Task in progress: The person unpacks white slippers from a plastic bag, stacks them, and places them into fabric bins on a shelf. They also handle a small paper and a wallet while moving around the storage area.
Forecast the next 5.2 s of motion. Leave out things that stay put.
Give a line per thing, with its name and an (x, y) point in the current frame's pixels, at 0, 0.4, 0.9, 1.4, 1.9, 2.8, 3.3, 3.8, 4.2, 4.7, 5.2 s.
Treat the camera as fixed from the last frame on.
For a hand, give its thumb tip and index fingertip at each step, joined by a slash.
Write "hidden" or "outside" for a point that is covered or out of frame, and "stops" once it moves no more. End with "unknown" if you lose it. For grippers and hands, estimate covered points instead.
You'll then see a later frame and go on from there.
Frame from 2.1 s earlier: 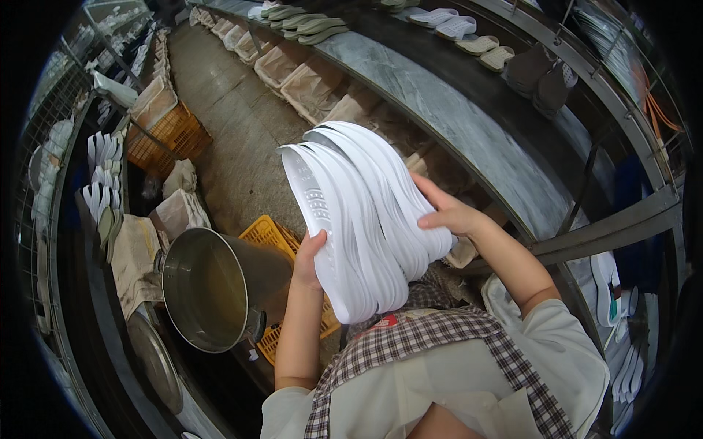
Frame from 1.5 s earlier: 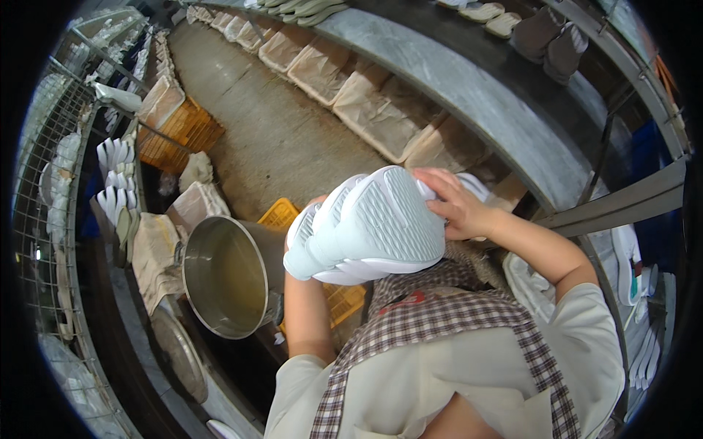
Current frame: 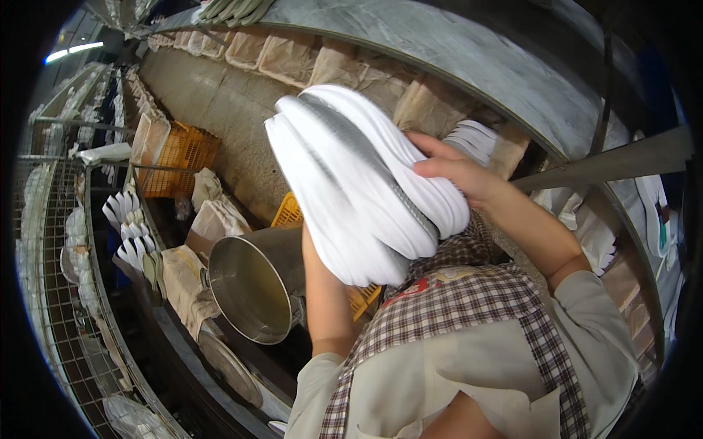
stack of white shoe soles: (379, 176) (403, 152) (517, 89) (535, 74) (561, 83) stops
white sole with gray tread: (313, 203) (339, 197) (369, 179) (396, 169) (416, 157) (352, 177) (451, 140) (490, 133) (486, 140) (456, 124) hidden
white sole with gray tread: (412, 159) (447, 173) (520, 133) (512, 103) (535, 105) stops
left hand: (313, 182)/(350, 154) (324, 178)/(366, 150) (348, 161)/(381, 134) (375, 150)/(406, 138) (386, 125)/(403, 122) (341, 160)/(392, 132) (413, 208)/(395, 201) (446, 243)/(441, 242) (452, 243)/(448, 242) (416, 224)/(410, 219) (497, 120)/(488, 103)
right hand: (417, 164)/(400, 134) (450, 150)/(416, 153) (541, 113)/(521, 96) (557, 98)/(542, 84) (440, 229)/(464, 145) (599, 112)/(613, 98) (464, 159)/(472, 151) (503, 129)/(499, 120) (501, 147)/(498, 132) (440, 166)/(433, 151) (596, 89)/(596, 96)

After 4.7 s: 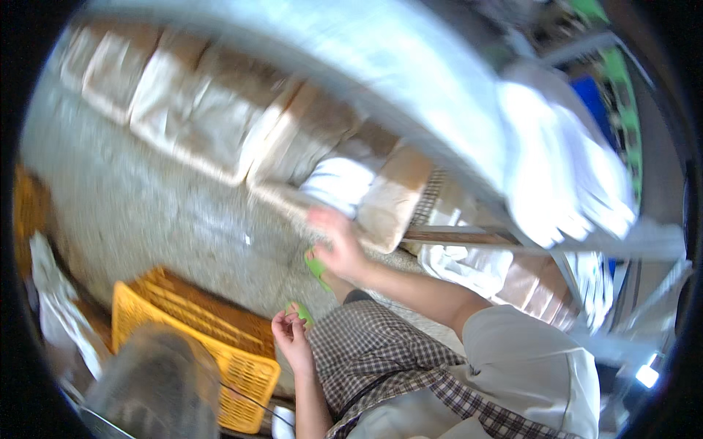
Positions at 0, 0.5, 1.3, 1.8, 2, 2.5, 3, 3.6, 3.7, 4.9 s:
stack of white shoe soles: (577, 170) (577, 170) (530, 170) (483, 119) (537, 140) (499, 107) stops
white sole with gray tread: (527, 176) (527, 176) (520, 167) (516, 293) (526, 422) (525, 352) (526, 318) (525, 321) (524, 323) (545, 339)
small white brush: (584, 272) (584, 272) (584, 272) (584, 272) (584, 272) (584, 272) (581, 254) (596, 237) (594, 237) (593, 323)
left hand: (297, 321)/(286, 313) (469, 198)/(445, 162) (492, 251)/(456, 201) outside outside (534, 385)/(509, 311) (539, 298)/(533, 287) (535, 299)/(533, 295) (534, 300)/(533, 296) (560, 320)/(553, 304)
right hand: (322, 242)/(311, 223) (611, 168)/(573, 154) (579, 218)/(540, 191) (547, 122)/(522, 120) (586, 243)/(599, 184) (512, 382)/(528, 350) (578, 265)/(578, 265) (601, 246)/(598, 239) (600, 245)/(597, 239) (584, 341)/(593, 331)

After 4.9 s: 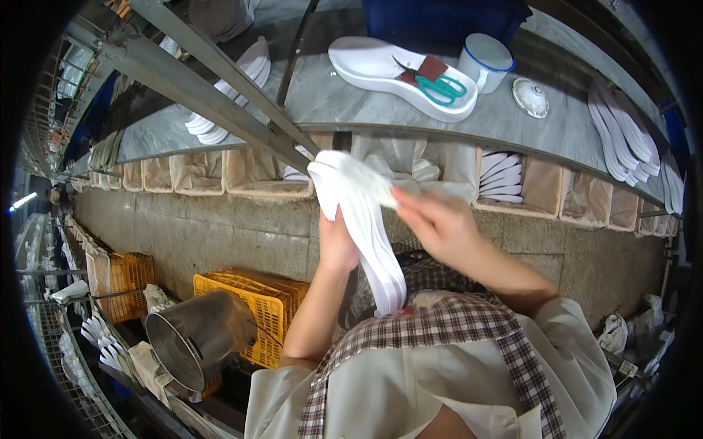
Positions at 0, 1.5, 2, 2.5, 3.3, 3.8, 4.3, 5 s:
white sole with gray tread: (360, 228) (358, 236) (367, 240) (360, 239) (356, 236) (333, 234) (345, 238) (341, 239)
small white brush: (368, 182) (367, 188) (377, 206) (371, 206) (364, 176) (379, 197) (355, 197) (367, 209)
left hand: (343, 196)/(347, 182) (341, 208)/(338, 191) (348, 211)/(342, 194) (338, 211)/(336, 195) (333, 209)/(325, 194) (325, 205)/(338, 196) (332, 206)/(344, 197) (332, 201)/(351, 199)
right hand: (402, 222)/(397, 197) (401, 212)/(394, 190) (407, 216)/(397, 198) (407, 218)/(394, 201) (408, 217)/(400, 196) (404, 213)/(396, 190) (399, 237)/(390, 218) (401, 231)/(391, 211)

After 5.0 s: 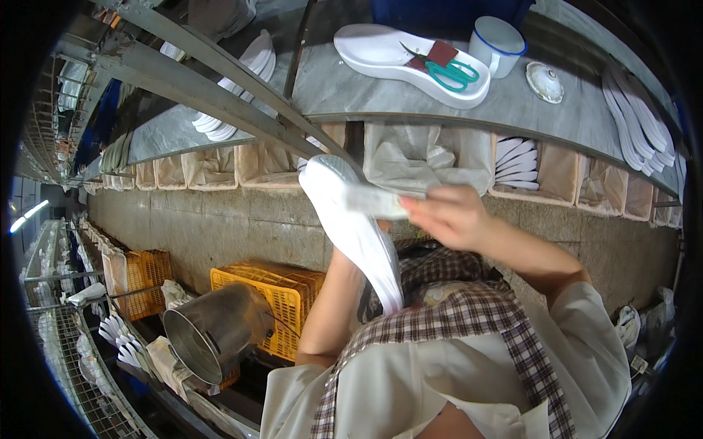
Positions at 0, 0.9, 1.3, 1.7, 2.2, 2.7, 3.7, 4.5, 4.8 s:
white sole with gray tread: (355, 230) (333, 220) (342, 240) (291, 281) (288, 154) (331, 124) (293, 150) hidden hidden
small white brush: (379, 202) (528, 120) (519, 105) (519, 105) hidden hidden hidden hidden hidden
stack of white shoe soles: (222, 16) (222, 16) hidden hidden hidden hidden hidden (179, 41) (224, 20)
left hand: (344, 193)/(363, 190) (315, 195)/(307, 176) (351, 236)/(304, 197) (314, 283)/(281, 230) (284, 289)/(264, 282) (328, 264)/(323, 266) (314, 271)/(315, 271) (255, 256)/(243, 255) (258, 251)/(246, 250)
right hand: (414, 223)/(403, 204) (531, 132)/(528, 128) (496, 135)/(513, 111) (309, 271)/(300, 252) (298, 161)/(301, 148) (343, 122)/(332, 112) (284, 138)/(289, 136) (235, 33)/(240, 13) (265, 3)/(275, 0)

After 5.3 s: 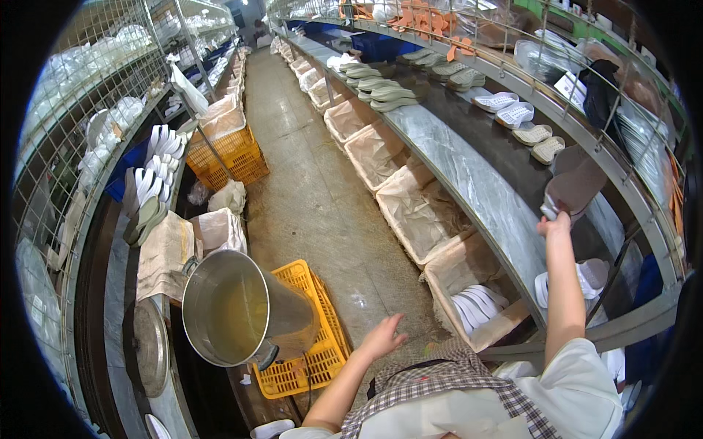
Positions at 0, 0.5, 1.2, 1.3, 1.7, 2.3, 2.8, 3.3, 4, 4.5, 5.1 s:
stack of white shoe soles: (571, 192) (509, 233) (428, 245) (418, 257) (397, 292) (395, 324) (392, 326) (380, 317) (370, 317) (366, 308) (371, 315)
left hand: (405, 337)/(401, 315) (503, 254)/(480, 220) (420, 274)/(418, 245) (407, 276)/(405, 253) (364, 282)/(384, 274) (364, 311)/(380, 307) (359, 314)/(378, 307) (335, 322)/(361, 301) (329, 342)/(347, 312) (346, 337)/(342, 307) (324, 331)/(333, 311)
right hand: (559, 200)/(556, 206) (502, 292)/(500, 277) (501, 271)/(479, 256) (486, 271)/(463, 258) (457, 266)/(425, 269) (440, 293)/(411, 308) (439, 295)/(411, 308) (448, 336)/(429, 284) (462, 321)/(430, 281) (428, 340)/(421, 284) (414, 332)/(419, 273)

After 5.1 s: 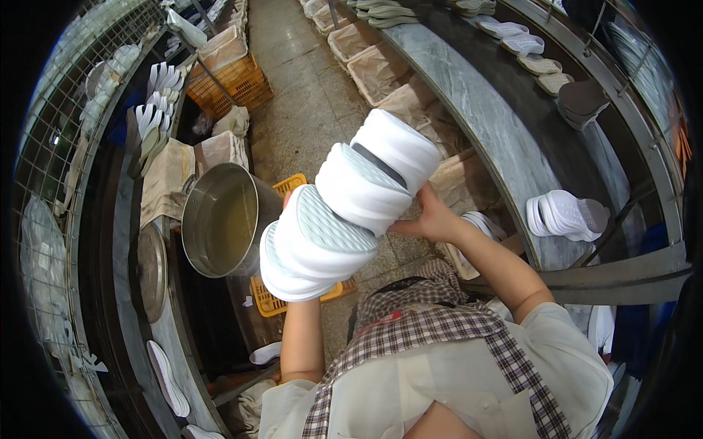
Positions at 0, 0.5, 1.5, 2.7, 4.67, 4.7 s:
stack of white shoe soles: (346, 209) (352, 222) (331, 241) (326, 241) (221, 220) (222, 218)
left hand: (298, 222)/(310, 205) (311, 231)/(331, 217) (281, 258)/(314, 231) (271, 263)/(301, 242) (220, 254)/(204, 240) (221, 255)/(205, 239)
right hand: (390, 230)/(397, 168) (404, 189)/(388, 178) (387, 219)/(356, 222) (387, 223)/(360, 231) (375, 255)/(375, 256) (376, 256)/(377, 258)

